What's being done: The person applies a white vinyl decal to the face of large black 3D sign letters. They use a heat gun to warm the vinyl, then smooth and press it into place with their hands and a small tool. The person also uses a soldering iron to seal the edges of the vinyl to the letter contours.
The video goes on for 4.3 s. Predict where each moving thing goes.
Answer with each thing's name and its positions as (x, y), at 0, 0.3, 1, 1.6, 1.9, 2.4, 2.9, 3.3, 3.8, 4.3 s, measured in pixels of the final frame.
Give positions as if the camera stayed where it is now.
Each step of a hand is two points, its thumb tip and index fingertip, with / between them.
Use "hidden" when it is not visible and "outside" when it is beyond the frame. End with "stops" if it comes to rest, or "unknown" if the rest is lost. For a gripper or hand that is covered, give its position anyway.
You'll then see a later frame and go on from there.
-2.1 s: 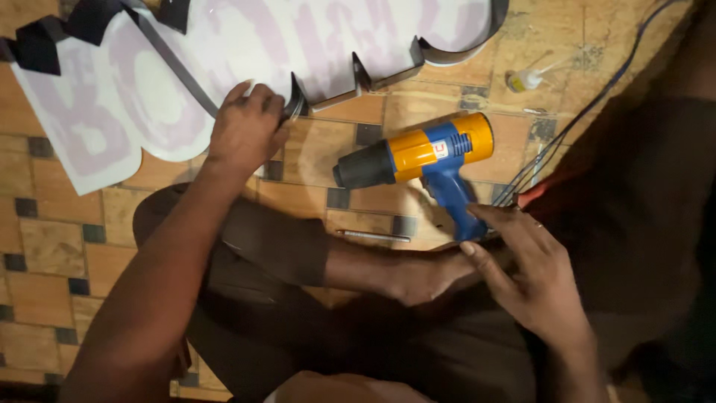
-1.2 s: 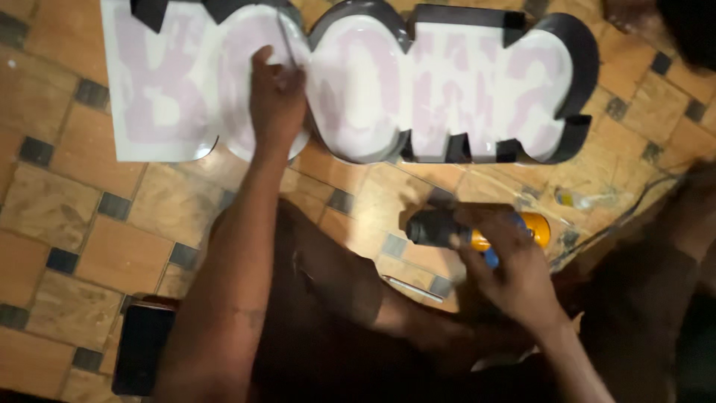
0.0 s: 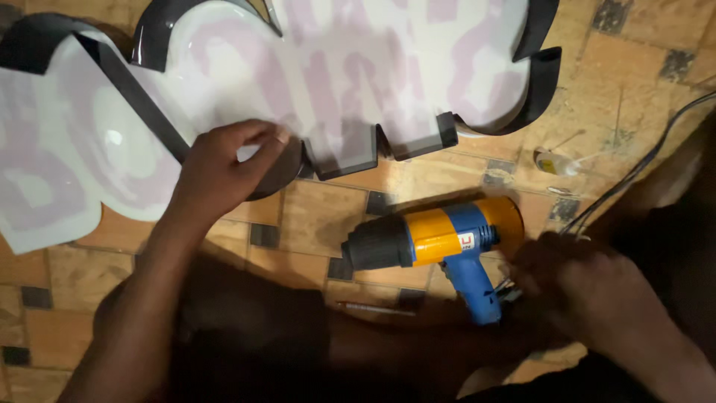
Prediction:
black flexible edging strip: (186, 154) (192, 172) (211, 171) (226, 170) (225, 169) (213, 162) (227, 163) stops
left hand: (281, 142)/(281, 135) (305, 151)/(295, 148) (320, 140)/(311, 144) (329, 136)/(318, 144) (329, 134)/(316, 146) (311, 136)/(295, 153) (205, 117)/(186, 117) (200, 117)/(187, 121) (205, 120)/(200, 126) (198, 115)/(196, 128)
right hand: (519, 274)/(526, 255) (492, 291)/(491, 260) (312, 172)/(320, 156) (319, 168)/(330, 166) (318, 166)/(327, 163) (317, 165)/(325, 150) (333, 145)/(340, 138) (334, 147)/(345, 142) (333, 146)/(347, 144) (306, 180)/(295, 169)

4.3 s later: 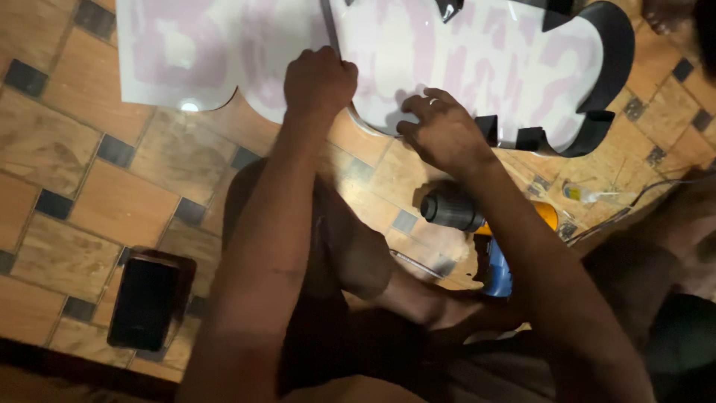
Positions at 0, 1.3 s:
left hand: (350, 50)/(334, 59) (366, 54)/(351, 52)

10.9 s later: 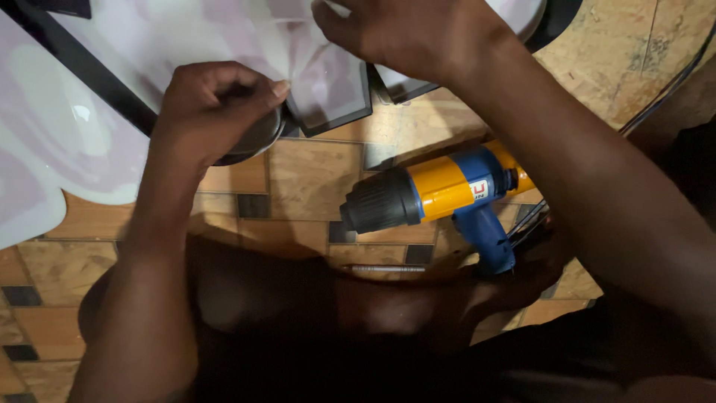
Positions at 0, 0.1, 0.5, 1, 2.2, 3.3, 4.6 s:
black flexible edging strip: (148, 121) (146, 122) (148, 123) (175, 126) (186, 118) (172, 94) (192, 98)
left hand: (283, 91)/(273, 94) (283, 89)/(275, 94) (283, 88)/(278, 92) (300, 87)/(280, 90) (316, 74)/(286, 72) (250, 21)/(232, 42) outside

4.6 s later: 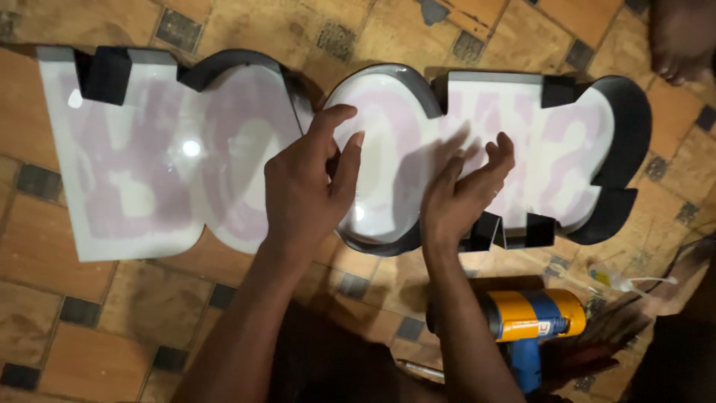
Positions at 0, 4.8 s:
black flexible edging strip: (331, 190) (335, 229)
right hand: (460, 153)/(504, 133) (402, 245)/(408, 245)

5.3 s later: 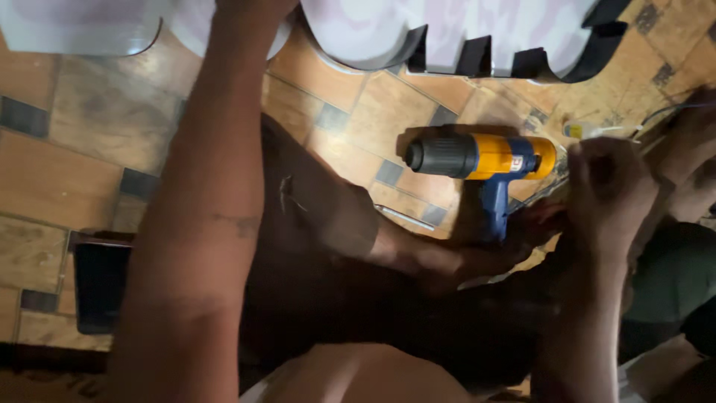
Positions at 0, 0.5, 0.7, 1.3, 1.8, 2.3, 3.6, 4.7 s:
black flexible edging strip: (291, 25) (269, 9) (259, 10) (242, 9) (288, 28) (330, 39) (299, 24) (312, 28)
small glue bottle with thin nozzle: (582, 131) (582, 131) (583, 132) (652, 90) outside outside outside outside
right hand: (575, 150)/(582, 152) (570, 152)/(588, 149) (557, 131)/(570, 126) (571, 125)/(590, 95) (438, 28)/(413, 3) (410, 4)/outside (403, 22)/(399, 18) outside

